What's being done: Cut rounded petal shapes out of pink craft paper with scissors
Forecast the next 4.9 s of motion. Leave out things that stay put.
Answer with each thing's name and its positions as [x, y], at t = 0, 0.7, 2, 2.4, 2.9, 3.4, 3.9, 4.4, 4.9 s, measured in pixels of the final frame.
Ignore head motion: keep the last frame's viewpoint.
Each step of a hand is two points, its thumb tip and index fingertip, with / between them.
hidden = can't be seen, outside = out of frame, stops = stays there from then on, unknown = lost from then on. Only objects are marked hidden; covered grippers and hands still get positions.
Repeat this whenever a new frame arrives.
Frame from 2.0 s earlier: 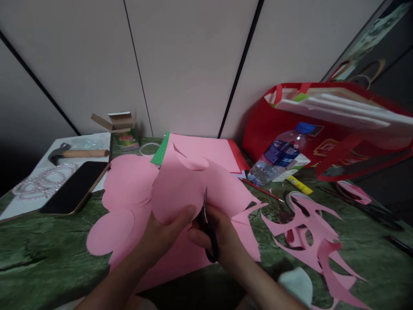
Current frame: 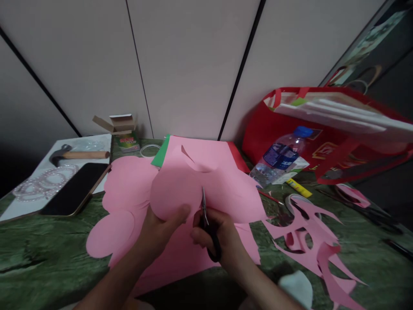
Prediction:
black-handled scissors: [206, 224] [206, 222] [210, 222] [209, 222] [209, 222] [209, 222] [204, 224] [201, 215] [201, 216]
pink craft paper piece: [194, 191] [195, 190] [194, 190] [193, 190] [191, 188] [189, 187] [183, 189] [181, 189] [178, 190]
left hand: [186, 204]/[181, 213] [188, 205]/[184, 217] [190, 208]/[186, 219] [190, 207]/[184, 216] [186, 207]/[181, 218] [185, 206]/[178, 221] [185, 199]/[180, 213] [188, 202]/[184, 202] [187, 200]/[178, 193]
right hand: [185, 232]/[196, 231] [186, 230]/[196, 224] [190, 230]/[198, 225] [188, 232]/[198, 226] [189, 228]/[199, 228] [189, 228]/[199, 229] [183, 234]/[195, 234] [182, 226]/[192, 219] [181, 226]/[194, 219]

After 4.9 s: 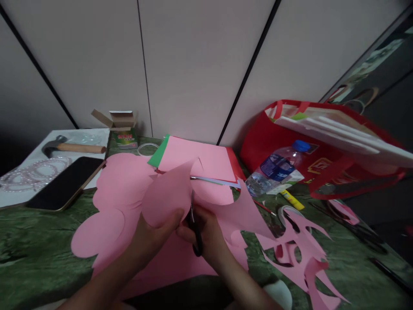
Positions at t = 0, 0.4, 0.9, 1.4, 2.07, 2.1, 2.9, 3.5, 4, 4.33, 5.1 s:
black-handled scissors: [193, 224] [193, 223] [196, 224] [200, 221] [201, 221] [201, 221] [201, 223] [200, 222] stops
pink craft paper piece: [173, 195] [172, 195] [176, 197] [180, 197] [181, 194] [181, 195] [182, 196] [182, 196] [176, 194] stops
left hand: [180, 206]/[173, 197] [180, 206]/[174, 196] [185, 211]/[184, 212] [189, 210]/[187, 209] [189, 207]/[189, 202] [189, 207]/[188, 201] [192, 209]/[190, 202] [190, 209]/[186, 204] [185, 207]/[185, 203] [186, 207]/[189, 208] [187, 207]/[190, 210]
right hand: [172, 233]/[186, 225] [171, 233]/[187, 226] [176, 234]/[185, 225] [182, 230]/[192, 222] [185, 225]/[195, 224] [186, 225]/[195, 223] [186, 225]/[196, 223] [185, 226]/[194, 224] [183, 230]/[190, 223] [182, 228]/[189, 220] [182, 232]/[190, 223]

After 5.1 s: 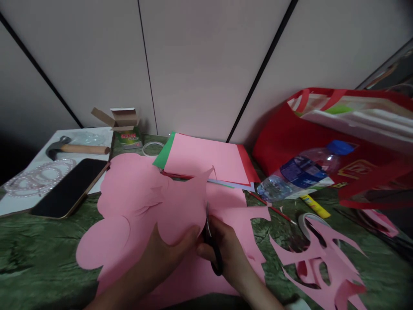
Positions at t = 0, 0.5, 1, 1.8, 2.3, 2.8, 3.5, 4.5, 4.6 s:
black-handled scissors: [210, 239] [210, 238] [211, 238] [209, 239] [197, 224] [199, 226] stops
pink craft paper piece: [184, 209] [184, 207] [184, 206] [181, 203] [175, 198] [174, 199] stops
left hand: [197, 223]/[201, 225] [193, 221]/[194, 216] [191, 221]/[198, 219] [187, 214]/[184, 239] [184, 212]/[182, 223] [184, 216]/[182, 224] [184, 214]/[177, 237] [185, 217]/[181, 231] [185, 217]/[181, 233]
right hand: [192, 253]/[200, 237] [193, 250]/[200, 238] [194, 248]/[200, 238] [191, 249]/[197, 242] [174, 236]/[188, 225] [182, 239]/[188, 229] stops

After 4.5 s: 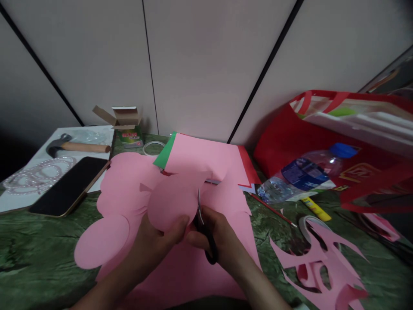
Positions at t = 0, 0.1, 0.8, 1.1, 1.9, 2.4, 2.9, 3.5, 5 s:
left hand: [186, 217]/[182, 232] [185, 218]/[181, 233] [183, 215]/[176, 235] [182, 213]/[174, 233] [183, 209]/[175, 231] [185, 215]/[183, 213] [183, 214]/[179, 221] [181, 214]/[176, 225] [184, 214]/[180, 221]

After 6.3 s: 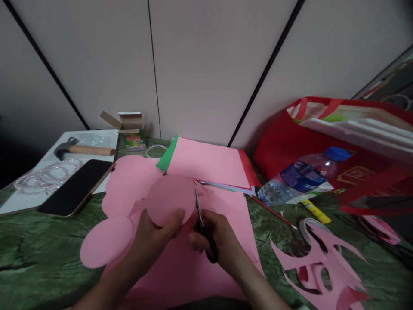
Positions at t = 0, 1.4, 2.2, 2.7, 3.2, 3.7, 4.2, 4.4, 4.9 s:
left hand: [182, 211]/[173, 231] [185, 213]/[179, 220] [185, 211]/[178, 222] [179, 205]/[172, 225] [185, 213]/[180, 233] [188, 220]/[182, 236] stops

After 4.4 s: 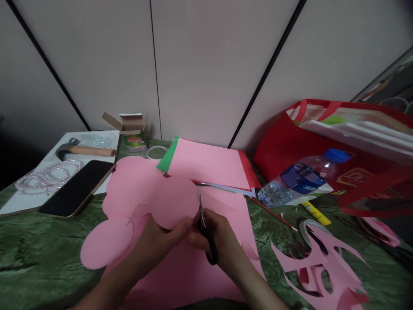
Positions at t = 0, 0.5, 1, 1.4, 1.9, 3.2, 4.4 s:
black-handled scissors: [204, 226] [204, 227] [205, 227] [207, 224] [213, 219] [207, 223] [207, 224]
left hand: [189, 219]/[183, 235] [190, 219]/[182, 236] [189, 220]/[183, 236] [191, 219]/[184, 239] [191, 217]/[183, 237] [187, 208]/[183, 232] [185, 212]/[177, 230]
right hand: [183, 241]/[193, 229] [182, 240]/[193, 229] [183, 239]/[193, 230] [187, 233]/[195, 230] [196, 219]/[203, 222] [190, 230]/[196, 222] [188, 235]/[197, 226]

